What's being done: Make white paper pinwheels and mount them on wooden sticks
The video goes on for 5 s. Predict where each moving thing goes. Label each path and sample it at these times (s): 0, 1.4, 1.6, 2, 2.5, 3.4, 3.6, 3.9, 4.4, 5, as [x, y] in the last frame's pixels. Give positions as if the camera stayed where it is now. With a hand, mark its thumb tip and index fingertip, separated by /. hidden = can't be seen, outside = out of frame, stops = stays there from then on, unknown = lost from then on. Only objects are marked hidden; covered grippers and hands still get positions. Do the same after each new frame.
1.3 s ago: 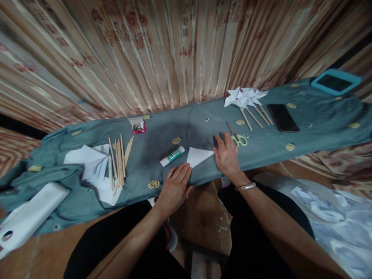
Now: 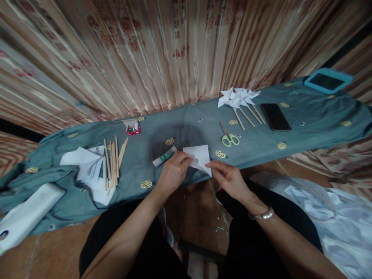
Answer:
left hand: [189, 162]/[194, 162] [188, 174]/[189, 164] [192, 179]/[197, 165] [193, 183]/[196, 168] [194, 184]/[196, 168] [194, 184]/[196, 167] [194, 185]/[196, 167] [194, 185]/[196, 168] [189, 186]/[192, 171] [179, 194]/[184, 178]
right hand: [212, 169]/[204, 167] [200, 160]/[201, 163] [198, 157]/[200, 161] [198, 158]/[200, 160] [198, 158]/[200, 160] [197, 157]/[199, 158] [196, 161]/[199, 153] [197, 165]/[200, 153] [210, 159]/[209, 152] [218, 157]/[210, 152]

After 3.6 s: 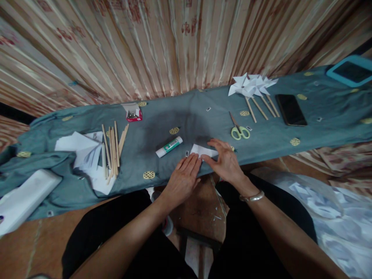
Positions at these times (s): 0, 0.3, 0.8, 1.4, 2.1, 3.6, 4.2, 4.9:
white paper square: [201, 151] [201, 152] [202, 153] [201, 155] [199, 157] [199, 163] [200, 164] [199, 128]
green-handled scissors: [238, 128] [238, 128] [238, 128] [238, 128] [238, 128] [238, 128] [236, 127] [228, 132]
left hand: [198, 177]/[201, 159] [198, 177]/[201, 160] [193, 179]/[197, 163] [183, 186]/[188, 170] [180, 188]/[186, 171] [200, 172]/[194, 179] [200, 165]/[193, 165] [200, 133]/[193, 134]
right hand: [203, 153]/[205, 144] [203, 157]/[207, 145] [217, 152]/[216, 143] [226, 150]/[217, 144] [215, 156]/[215, 157] [225, 148]/[218, 142] [236, 131]/[237, 128] [230, 139]/[230, 137]

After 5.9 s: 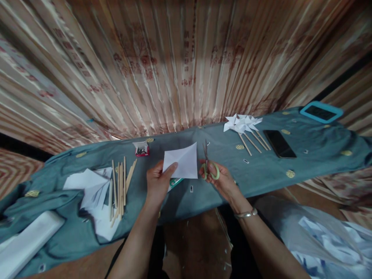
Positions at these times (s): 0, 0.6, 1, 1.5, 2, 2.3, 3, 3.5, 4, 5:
white paper square: [182, 162] [201, 170] [202, 168] [188, 158] [181, 155] [184, 156] [186, 158] [185, 157] [184, 157] [188, 159]
green-handled scissors: [207, 164] [219, 163] [223, 163] [217, 176] [203, 192] [202, 192] [203, 192] stops
left hand: [177, 164]/[176, 164] [197, 171]/[194, 173] [196, 168]/[194, 169] [182, 160]/[180, 162] [175, 159]/[174, 159] [177, 160]/[176, 162] [180, 161]/[179, 164] [179, 161]/[178, 163] [179, 161]/[177, 162] [181, 162]/[180, 164]
right hand: [208, 163]/[201, 164] [209, 174]/[212, 168] [214, 173]/[215, 168] [219, 184]/[208, 179] [207, 208]/[196, 197] [205, 207]/[196, 197] [205, 206]/[196, 195] [204, 206]/[196, 196] [202, 206]/[197, 196] [202, 203]/[197, 195]

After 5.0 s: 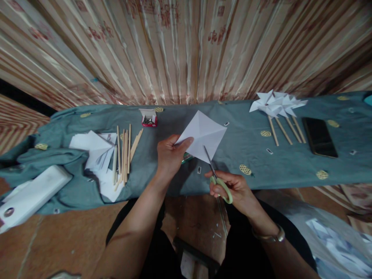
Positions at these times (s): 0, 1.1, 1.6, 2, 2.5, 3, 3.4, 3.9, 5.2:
white paper square: [202, 136] [205, 140] [205, 140] [205, 140] [205, 140] [204, 146] [215, 168] [222, 153] [194, 138]
green-handled scissors: [214, 174] [215, 173] [215, 173] [215, 173] [214, 174] [250, 160] [251, 155] [253, 151] [212, 180]
left hand: [193, 139]/[191, 141] [196, 142]/[194, 146] [197, 142]/[194, 146] [197, 142]/[194, 145] [196, 142]/[193, 144] [196, 147]/[192, 150] [208, 164]/[202, 168] [215, 154]/[216, 148] [196, 141]/[192, 144]
right hand: [211, 188]/[204, 177] [212, 187]/[206, 176] [212, 187]/[205, 177] [211, 186]/[205, 177] [210, 189]/[204, 179] [238, 172]/[237, 161] [233, 166]/[239, 153] [231, 160]/[240, 152] [210, 196]/[202, 185]

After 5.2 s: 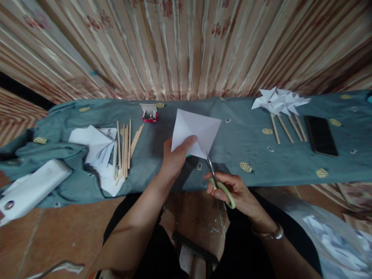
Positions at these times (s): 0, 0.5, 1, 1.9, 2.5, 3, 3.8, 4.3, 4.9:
white paper square: [196, 133] [200, 137] [200, 137] [200, 137] [199, 136] [199, 137] [200, 140] stops
left hand: [198, 137]/[193, 139] [201, 140]/[197, 143] [201, 141]/[197, 143] [201, 140]/[197, 142] [198, 145]/[196, 144] [198, 146]/[194, 147] stops
right hand: [211, 192]/[203, 181] [209, 190]/[203, 180] [209, 190]/[203, 180] [208, 191]/[204, 181] [208, 189]/[204, 179] [205, 186]/[201, 177] stops

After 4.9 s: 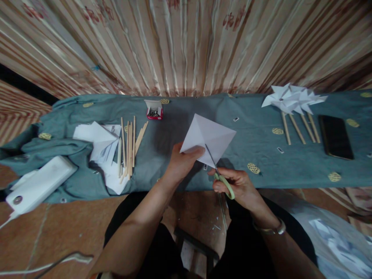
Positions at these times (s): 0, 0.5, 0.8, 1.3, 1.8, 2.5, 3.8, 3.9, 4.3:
white paper square: [207, 140] [202, 137] [193, 130] [223, 164] [227, 147] [201, 140] [195, 138] stops
green-handled scissors: [217, 171] [215, 173] [224, 175] [252, 153] [257, 149] [232, 160] [215, 173] stops
left hand: [206, 149]/[202, 149] [201, 145]/[197, 144] [193, 139]/[190, 139] [214, 170]/[206, 174] [223, 158]/[220, 156] [197, 141]/[195, 140] [190, 137]/[190, 134] [190, 137]/[190, 136] [190, 137]/[191, 137]
right hand: [211, 186]/[208, 177] [210, 189]/[206, 181] [223, 192]/[215, 183] [237, 167]/[236, 155] [239, 153]/[243, 150] [223, 166]/[217, 161] [216, 189]/[203, 180] stops

